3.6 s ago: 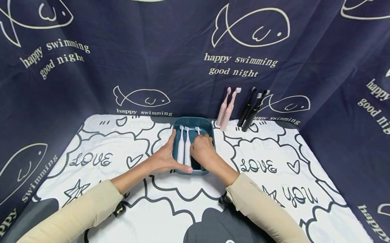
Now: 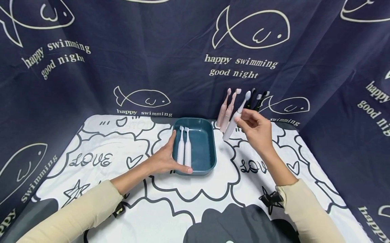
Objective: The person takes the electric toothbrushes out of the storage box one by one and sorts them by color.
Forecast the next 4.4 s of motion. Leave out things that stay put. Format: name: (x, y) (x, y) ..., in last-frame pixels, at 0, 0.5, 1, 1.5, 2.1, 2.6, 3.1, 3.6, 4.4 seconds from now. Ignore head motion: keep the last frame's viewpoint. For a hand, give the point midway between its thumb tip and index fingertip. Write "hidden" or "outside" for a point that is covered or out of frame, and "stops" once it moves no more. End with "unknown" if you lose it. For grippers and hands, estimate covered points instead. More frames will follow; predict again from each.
right hand: (241, 116) (245, 116) (244, 116) (244, 116) (240, 133) (221, 134) (201, 140) (192, 144) (189, 150)

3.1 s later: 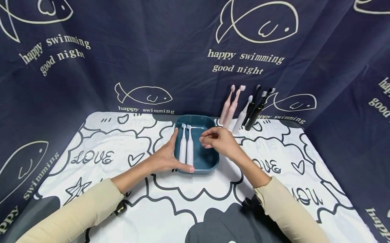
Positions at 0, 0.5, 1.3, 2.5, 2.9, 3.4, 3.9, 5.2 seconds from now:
white electric toothbrush: (190, 146) (190, 146) (189, 147) (190, 141) (197, 137) (209, 130) (222, 127) (254, 119)
right hand: (204, 138) (194, 143) (192, 149) (193, 140) (202, 131) (215, 125) (229, 123) (260, 118)

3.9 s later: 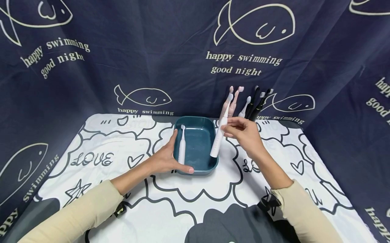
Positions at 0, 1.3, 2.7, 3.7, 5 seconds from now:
white electric toothbrush: (221, 128) (253, 120) (248, 118) stops
right hand: (228, 124) (259, 119) (253, 117) (247, 130) (193, 140)

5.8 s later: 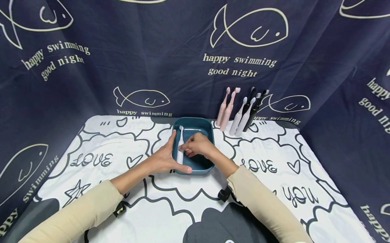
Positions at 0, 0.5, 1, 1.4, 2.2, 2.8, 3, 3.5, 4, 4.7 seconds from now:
white electric toothbrush: (180, 147) (180, 147) (183, 145) (186, 142) (196, 133) (213, 126) (219, 125) (232, 121) (240, 122) (242, 125)
right hand: (184, 150) (183, 151) (185, 149) (189, 144) (201, 133) (217, 127) (223, 126) (236, 124) (245, 124) (246, 126)

